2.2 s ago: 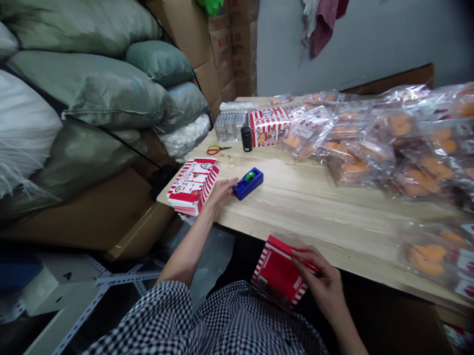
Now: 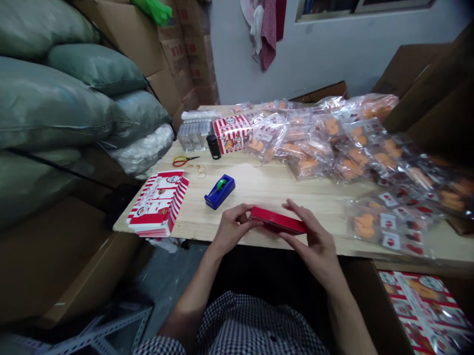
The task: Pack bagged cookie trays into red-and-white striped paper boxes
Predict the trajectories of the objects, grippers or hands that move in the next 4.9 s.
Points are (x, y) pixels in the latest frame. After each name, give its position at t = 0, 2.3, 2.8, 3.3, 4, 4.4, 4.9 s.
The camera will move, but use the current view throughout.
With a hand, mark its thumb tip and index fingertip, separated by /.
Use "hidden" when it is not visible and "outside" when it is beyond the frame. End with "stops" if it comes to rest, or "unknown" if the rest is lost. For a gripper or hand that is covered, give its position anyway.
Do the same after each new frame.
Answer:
red-and-white striped paper box: (158, 199) (158, 199) (158, 199) (158, 200) (261, 240) (262, 260) (257, 245)
left hand: (261, 222)/(262, 210) (241, 202)/(235, 184) (178, 202)/(165, 197) (157, 206)/(158, 203) (246, 227)/(241, 208) (258, 250)/(262, 250) (267, 224)/(265, 231)

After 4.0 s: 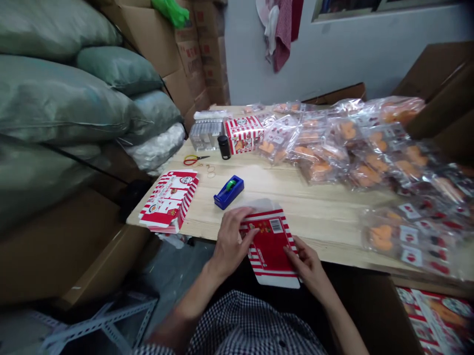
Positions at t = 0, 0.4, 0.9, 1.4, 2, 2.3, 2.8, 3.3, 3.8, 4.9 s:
red-and-white striped paper box: (270, 245) (269, 265) (265, 249) (275, 241) (278, 243) (281, 243) (279, 256) (276, 270) (275, 273) (273, 275)
left hand: (255, 231)/(250, 211) (266, 255)/(271, 255) (276, 229)/(273, 236) (279, 248)/(264, 222) (270, 246)/(258, 226) (286, 255)/(277, 235) (274, 257)/(272, 247) (266, 248)/(267, 241) (259, 240)/(260, 233) (259, 227)/(254, 213)
right hand: (286, 248)/(278, 235) (286, 257)/(275, 242) (267, 267)/(279, 230) (259, 273)/(293, 231) (289, 249)/(302, 230) (288, 254)/(304, 228) (288, 258)/(288, 242) (289, 258)/(285, 243) (280, 257)/(284, 242) (291, 236)/(294, 227)

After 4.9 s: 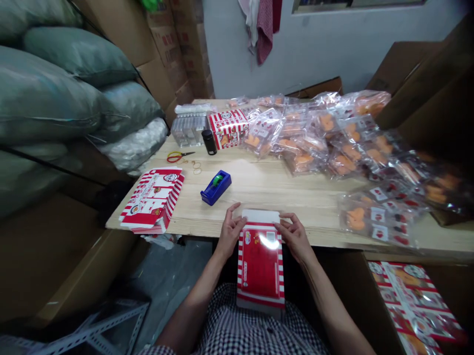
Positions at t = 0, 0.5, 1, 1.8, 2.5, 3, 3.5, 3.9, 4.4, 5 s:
red-and-white striped paper box: (261, 262) (261, 268) (264, 273) (264, 274) (264, 276) (264, 272) (264, 279) (266, 277) (271, 280) (272, 280)
left hand: (246, 219)/(241, 206) (248, 229)/(253, 221) (255, 240)/(259, 234) (251, 236)/(255, 231) (256, 241)/(259, 237) (256, 232)/(261, 232) (254, 255)/(265, 240) (251, 264)/(262, 255) (252, 277)/(268, 267) (255, 273)/(269, 263)
right hand: (277, 225)/(280, 216) (274, 230)/(270, 223) (278, 239)/(274, 237) (274, 237)/(267, 231) (273, 243)/(264, 236) (271, 234)/(264, 235) (277, 252)/(268, 239) (274, 259)/(268, 245) (283, 263)/(276, 252) (284, 264)/(274, 250)

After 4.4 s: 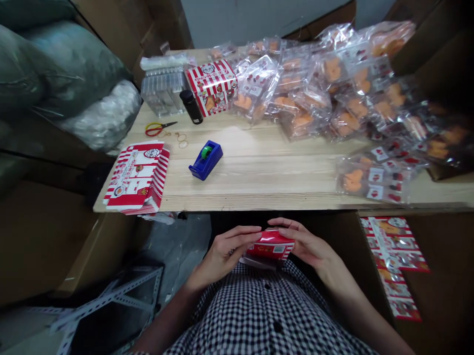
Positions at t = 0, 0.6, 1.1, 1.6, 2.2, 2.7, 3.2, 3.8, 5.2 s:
red-and-white striped paper box: (267, 248) (268, 247) (260, 234) (260, 238) (256, 232) (249, 216) (255, 194) (258, 190) (253, 178)
left hand: (248, 246)/(264, 237) (251, 242)/(264, 232) (250, 213)/(255, 208) (195, 163)/(194, 165) (192, 171)/(193, 174) (198, 185)/(201, 183) (257, 186)/(230, 161) (258, 181)/(235, 163) (244, 174)/(244, 167)
right hand: (279, 231)/(271, 221) (279, 232)/(270, 219) (268, 216)/(257, 206) (273, 210)/(265, 206) (275, 201)/(270, 195) (276, 202)/(272, 194) (269, 197)/(258, 188) (274, 189)/(263, 176) (274, 182)/(278, 172)

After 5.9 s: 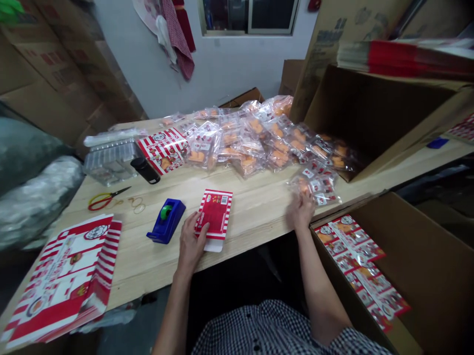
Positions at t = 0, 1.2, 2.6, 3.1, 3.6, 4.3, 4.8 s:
red-and-white striped paper box: (214, 217) (217, 219) (231, 234) (233, 234) (233, 234) (222, 238) (195, 244)
cookie tray in clear plastic bag: hidden (136, 281) (173, 280) (179, 272) (179, 267) (183, 260) (186, 238)
left hand: (207, 224)/(203, 213) (127, 298)/(121, 293) (168, 286)/(167, 287) (178, 275)/(179, 269) (179, 267)/(180, 260) (182, 256)/(186, 244) (191, 253)/(172, 228)

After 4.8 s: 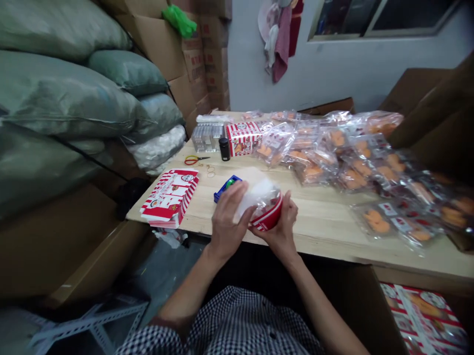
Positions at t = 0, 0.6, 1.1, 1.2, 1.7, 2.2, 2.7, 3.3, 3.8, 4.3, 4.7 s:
red-and-white striped paper box: (263, 207) (265, 278) (261, 279) (261, 276) (260, 275) (262, 277) (258, 290) stops
cookie tray in clear plastic bag: (261, 198) (267, 258) (261, 269) (261, 265) (261, 261) (265, 257) hidden hidden hidden hidden hidden
left hand: (258, 212)/(251, 189) (258, 268)/(257, 251) (249, 261)/(256, 261) (251, 258)/(256, 255) (246, 255)/(246, 252) (247, 247)/(247, 245) (245, 258)/(254, 255) (245, 262)/(250, 260) (252, 261)/(259, 259) (257, 255)/(263, 253) (251, 256)/(258, 254)

